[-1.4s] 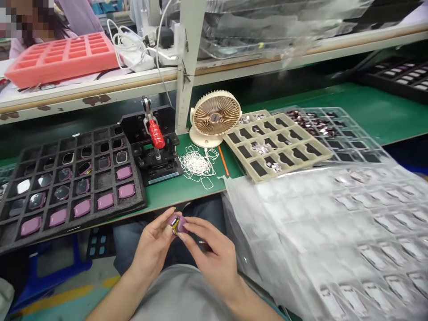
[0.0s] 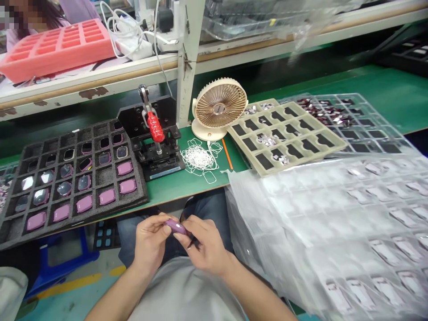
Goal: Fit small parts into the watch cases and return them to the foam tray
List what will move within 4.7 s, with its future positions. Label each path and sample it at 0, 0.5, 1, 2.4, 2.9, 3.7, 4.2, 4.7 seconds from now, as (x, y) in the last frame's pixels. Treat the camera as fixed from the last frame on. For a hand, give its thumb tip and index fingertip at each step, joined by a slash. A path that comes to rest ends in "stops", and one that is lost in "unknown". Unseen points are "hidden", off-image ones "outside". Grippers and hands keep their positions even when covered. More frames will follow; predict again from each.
purple watch case: (175, 227) (183, 226) (173, 171) hidden hidden hidden hidden hidden
purple watch case: hidden hidden hidden (166, 165) (102, 177) stops
black tweezers: (194, 241) hidden hidden (176, 174) (158, 132) (122, 50) (155, 122) (183, 181)
red-handled toggle press lever: (155, 127) (155, 127) (155, 139) (134, 66) (134, 66) (133, 58) (148, 127) (153, 127)
left hand: (171, 227)/(167, 217) (175, 226)/(189, 220) (173, 173)/(178, 169) unknown
right hand: (179, 233)/(179, 234) (184, 213)/(191, 233) (146, 143)/(134, 123) (169, 171)/(157, 159) (108, 178)/(102, 176) (116, 55)/(125, 53) (149, 151)/(146, 135) (200, 162)/(176, 178)

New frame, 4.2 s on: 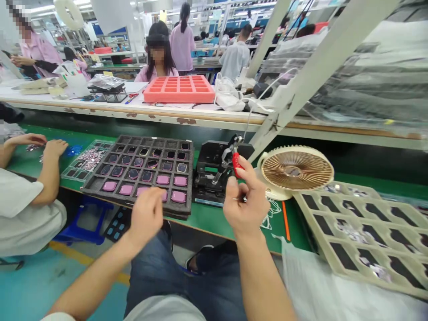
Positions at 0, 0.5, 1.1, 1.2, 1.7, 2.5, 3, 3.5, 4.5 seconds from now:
purple watch case: (147, 177) (149, 176) (173, 198) (180, 207) (193, 225) (197, 230) (206, 233) (218, 243) (226, 257)
black tweezers: (239, 161) (242, 221) (235, 235) (237, 239) (226, 260) (228, 265) (288, 239) (292, 238) hidden
left hand: (158, 200)/(166, 194) (152, 177)/(150, 171) (174, 196)/(177, 188) (183, 204)/(184, 194) (202, 227)/(199, 213) (201, 229)/(204, 218) (210, 232)/(211, 223) (226, 243)/(225, 237) (236, 262)/(232, 254)
right hand: (232, 181)/(236, 169) (270, 213)/(234, 214) (220, 228)/(219, 217) (217, 231)/(219, 221) (202, 241)/(200, 232) (206, 244)/(205, 237) (266, 220)/(267, 214) (283, 219)/(263, 219) (377, 263)/(377, 265)

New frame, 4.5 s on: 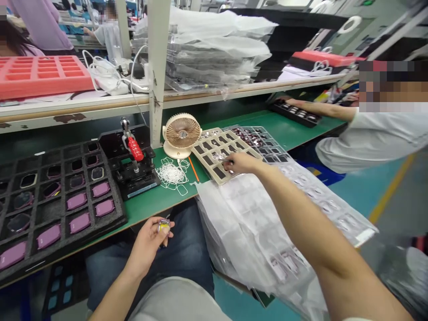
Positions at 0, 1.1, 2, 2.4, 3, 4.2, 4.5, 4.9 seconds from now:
purple watch case: (164, 227) (164, 231) (158, 226) (157, 227) (157, 229) (167, 236) (163, 232) (175, 235)
black tweezers: hidden (188, 216) (175, 215) (173, 215) (172, 213) (177, 225) (230, 202) (283, 188)
left hand: (170, 226)/(168, 220) (166, 231)/(168, 228) (154, 230)/(159, 224) (153, 230)/(159, 223) (153, 230)/(160, 226) (162, 241)/(166, 236) (168, 233)/(163, 220) (182, 233)/(177, 227)
right hand: (227, 168)/(227, 169) (174, 218)/(175, 222) (162, 220)/(168, 226) (156, 220)/(164, 224) (157, 221)/(166, 227) (163, 233)/(162, 241) (222, 199)/(223, 206) (278, 192)/(281, 192)

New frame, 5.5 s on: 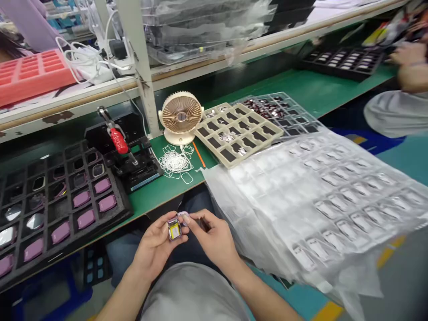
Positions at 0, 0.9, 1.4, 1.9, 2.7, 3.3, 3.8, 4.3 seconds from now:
purple watch case: hidden hidden hidden hidden hidden (138, 169) (138, 170) (160, 165)
purple watch back cover: hidden hidden hidden hidden hidden (138, 168) (138, 169) (160, 164)
purple watch case: (174, 229) (164, 223) (169, 220) (163, 216) (159, 214) (154, 182) (147, 194) (140, 169)
purple watch back cover: (183, 218) (181, 212) (171, 218) (164, 214) (159, 213) (153, 182) (147, 193) hidden
black tweezers: (278, 182) (206, 220) hidden hidden hidden hidden hidden (171, 172)
red-handled toggle press lever: (118, 141) (118, 141) (118, 141) (118, 141) (118, 141) (98, 100) (89, 90) (89, 90)
left hand: (168, 225)/(174, 213) (160, 221)/(162, 213) (171, 226)/(165, 209) (162, 217)/(160, 207) (159, 221)/(158, 209) (152, 186)/(156, 180) (146, 199)/(146, 189) (138, 175)/(142, 166)
right hand: (187, 218)/(186, 221) (181, 223)/(182, 216) (179, 230)/(170, 223) (177, 225)/(169, 214) (160, 201)/(171, 215) (118, 128)/(108, 108) (140, 173)/(135, 169) (161, 170)/(158, 161)

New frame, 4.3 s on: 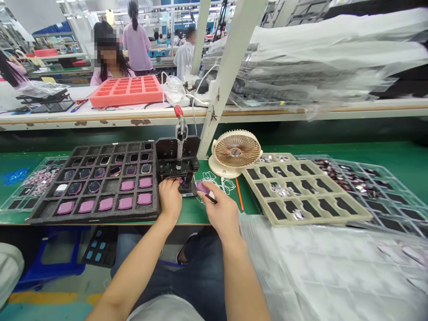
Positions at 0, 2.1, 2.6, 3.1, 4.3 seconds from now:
purple watch case: (202, 187) hidden hidden (202, 266) (217, 237)
purple watch back cover: (202, 186) hidden hidden hidden (218, 237)
black tweezers: (210, 198) hidden hidden hidden (238, 239)
right hand: (202, 192)/(201, 183) (302, 209)/(306, 206) (306, 209)/(310, 206) (303, 204)/(307, 206) (219, 239)/(226, 247)

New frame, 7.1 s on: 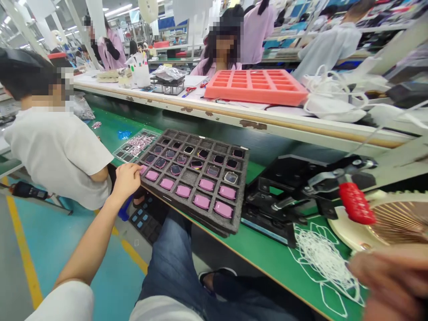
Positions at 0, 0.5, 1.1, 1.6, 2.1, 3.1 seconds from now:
purple watch case: (175, 169) (177, 170) (197, 199) (282, 267) (282, 267) (281, 292)
black tweezers: hidden hidden (325, 311) outside outside outside
left hand: (140, 171)/(146, 169) (182, 171)/(180, 167) (206, 206)/(201, 194) (290, 272)/(283, 250) (285, 265)/(275, 247) (290, 295)/(284, 264)

